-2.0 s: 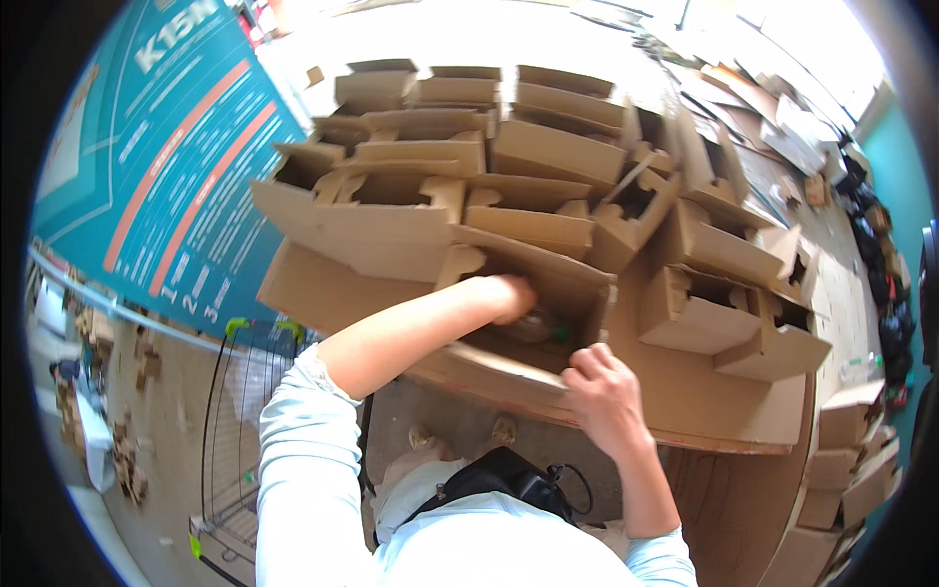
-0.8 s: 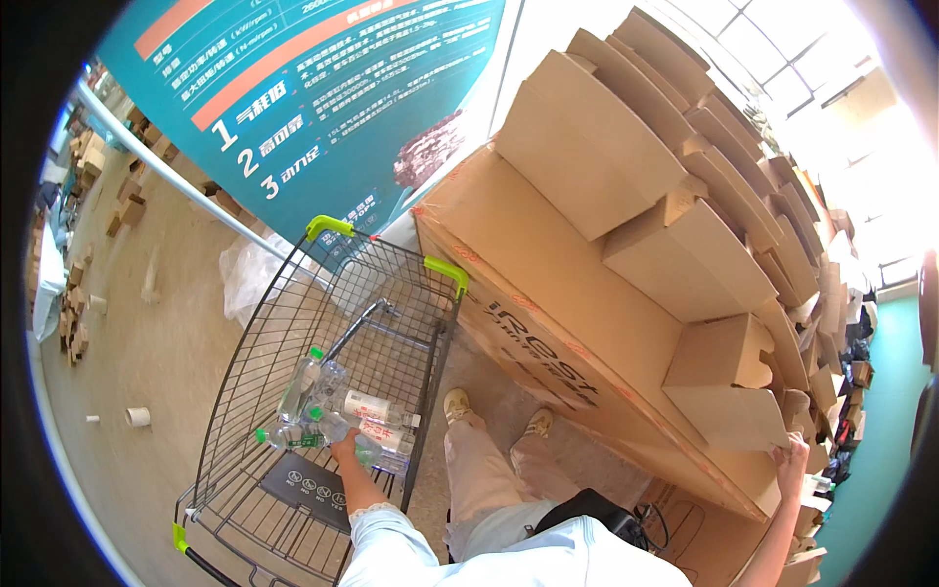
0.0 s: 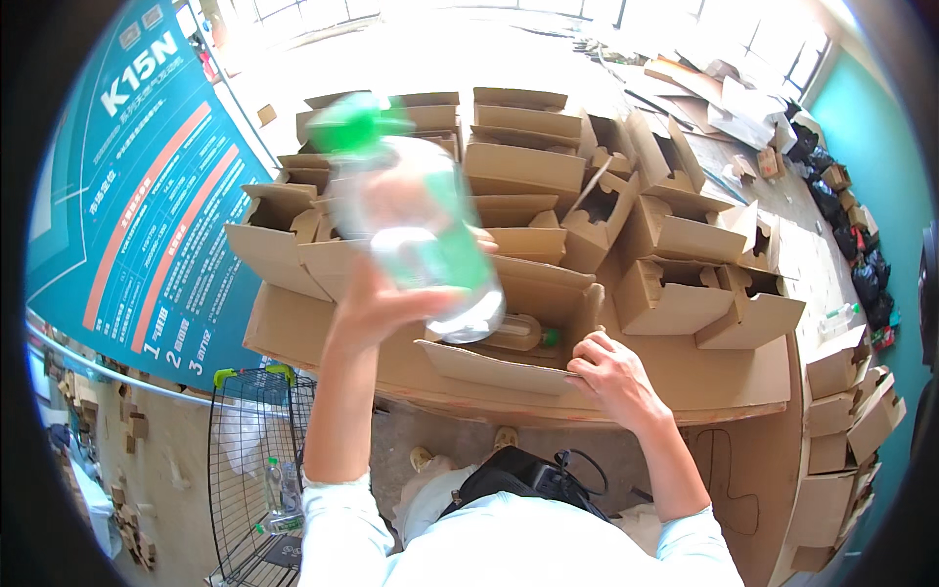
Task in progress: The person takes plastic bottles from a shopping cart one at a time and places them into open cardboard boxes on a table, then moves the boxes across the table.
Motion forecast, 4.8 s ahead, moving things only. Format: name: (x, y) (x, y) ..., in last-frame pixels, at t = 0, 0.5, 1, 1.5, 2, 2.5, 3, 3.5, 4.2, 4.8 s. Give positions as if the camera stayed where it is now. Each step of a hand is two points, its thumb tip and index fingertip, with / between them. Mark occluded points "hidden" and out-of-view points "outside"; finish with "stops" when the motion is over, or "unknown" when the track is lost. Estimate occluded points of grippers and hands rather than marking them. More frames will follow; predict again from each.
brown cardboard box: (516, 335) (518, 325) (516, 321) (505, 321) (502, 329) (502, 324) (564, 290) (591, 293) (557, 297) (569, 293)
brown cardboard box: (876, 420) (876, 420) (876, 420) (876, 420) (876, 420) (876, 420) (876, 420) (876, 420) (875, 417) (896, 411)
clear plastic bottle with green cap: (415, 227) (516, 335) (498, 359) (491, 339) hidden hidden hidden hidden hidden hidden
left hand: (439, 306)/(442, 215) (495, 362)/(527, 323) (478, 368)/(502, 341) (438, 358)/(443, 309) (453, 338)/(461, 271) (429, 365)/(478, 287) (506, 338)/(534, 261) (511, 319)/(545, 249) (472, 318)/(502, 242) (483, 333)/(504, 249)
right hand: (573, 381)/(580, 375) (567, 390)/(572, 384) (566, 386)/(579, 383) (550, 383)/(574, 340) (548, 336)/(562, 294) (544, 388)/(544, 307) (616, 331)/(611, 271) (632, 313)/(630, 279) (870, 392)/(888, 388) (897, 411)/(898, 411)

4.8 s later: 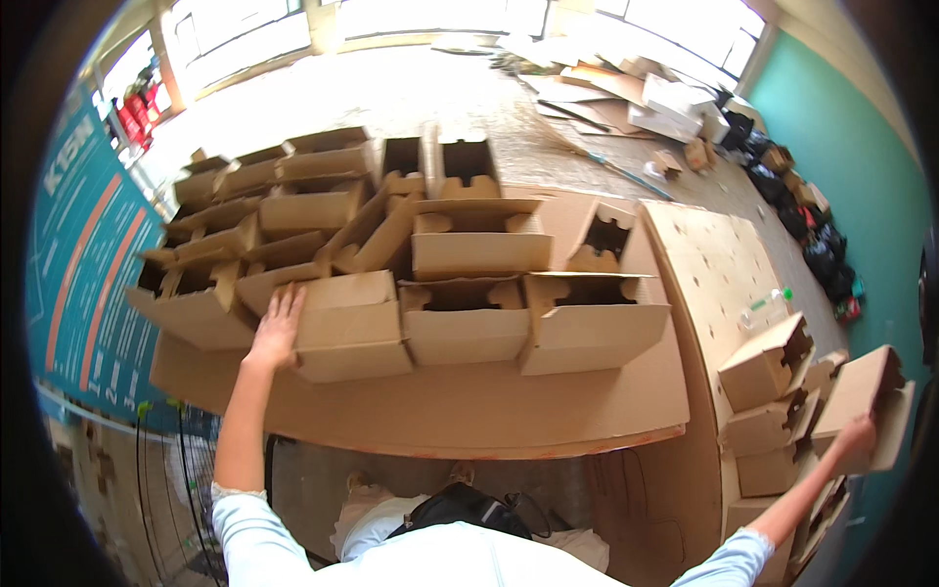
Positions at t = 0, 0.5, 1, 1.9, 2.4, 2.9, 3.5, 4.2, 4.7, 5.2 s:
brown cardboard box: (349, 326) (320, 326) stops
brown cardboard box: (863, 409) (630, 217) (183, 386) (206, 392) (270, 374) (255, 384) (209, 367) (214, 367) (219, 382) (300, 346)
clear plastic bottle with green cap: hidden (203, 539) (203, 539) (203, 539) (237, 554) (201, 549) (175, 347) (251, 369) hidden hidden
left hand: (293, 366)/(299, 288) (290, 405)/(263, 350) (197, 438)/(173, 401) (188, 511)/(183, 506) (237, 544)/(248, 562) (197, 541)/(207, 551) (184, 387)/(189, 340) (246, 378)/(245, 380) (151, 455)/(154, 452) (220, 517)/(207, 510)
right hand: (864, 410)/(866, 409) (789, 367)/(806, 339) (239, 428)/(227, 407) (265, 397)/(271, 383) (302, 413)/(315, 385) (320, 439)/(300, 404) (281, 432)/(264, 406) (271, 426)/(258, 407) (289, 384)/(284, 378) (354, 368)/(364, 358)

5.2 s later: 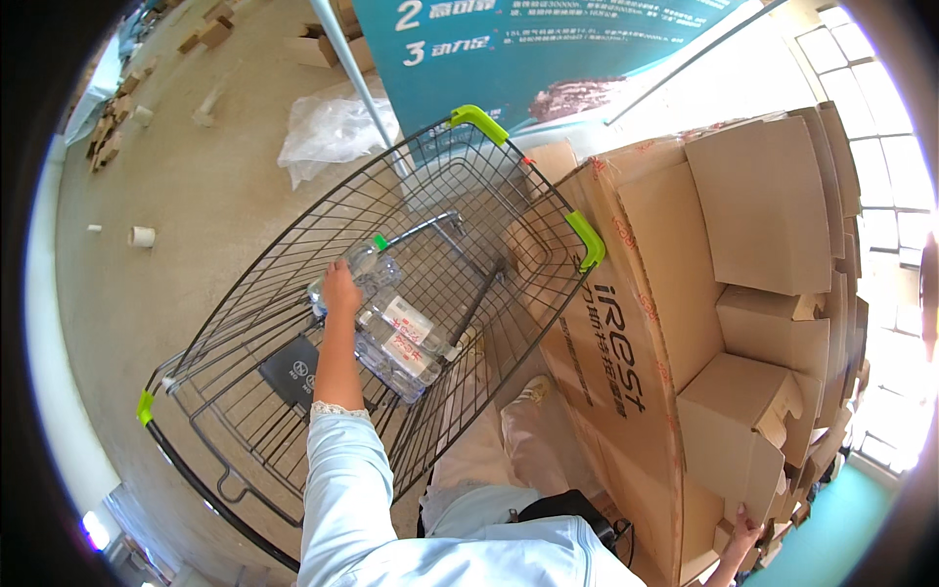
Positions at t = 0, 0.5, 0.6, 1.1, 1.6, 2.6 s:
brown cardboard box: (741, 437) (737, 440) (737, 442) (715, 436) (747, 438) (754, 440)
clear plastic bottle with green cap: (349, 271) (346, 276) (345, 281) (342, 289) (819, 455) (733, 456)
left hand: (352, 288)/(341, 263) (353, 286)/(341, 256) (355, 289)/(341, 261) (355, 284)/(314, 266) (793, 482)/(833, 436) (713, 448)/(739, 410)
right hand: (742, 508)/(744, 503) (740, 516)/(753, 506) (739, 515)/(751, 507) (721, 498)/(725, 496) (707, 496)/(721, 487) (714, 496)/(739, 483)

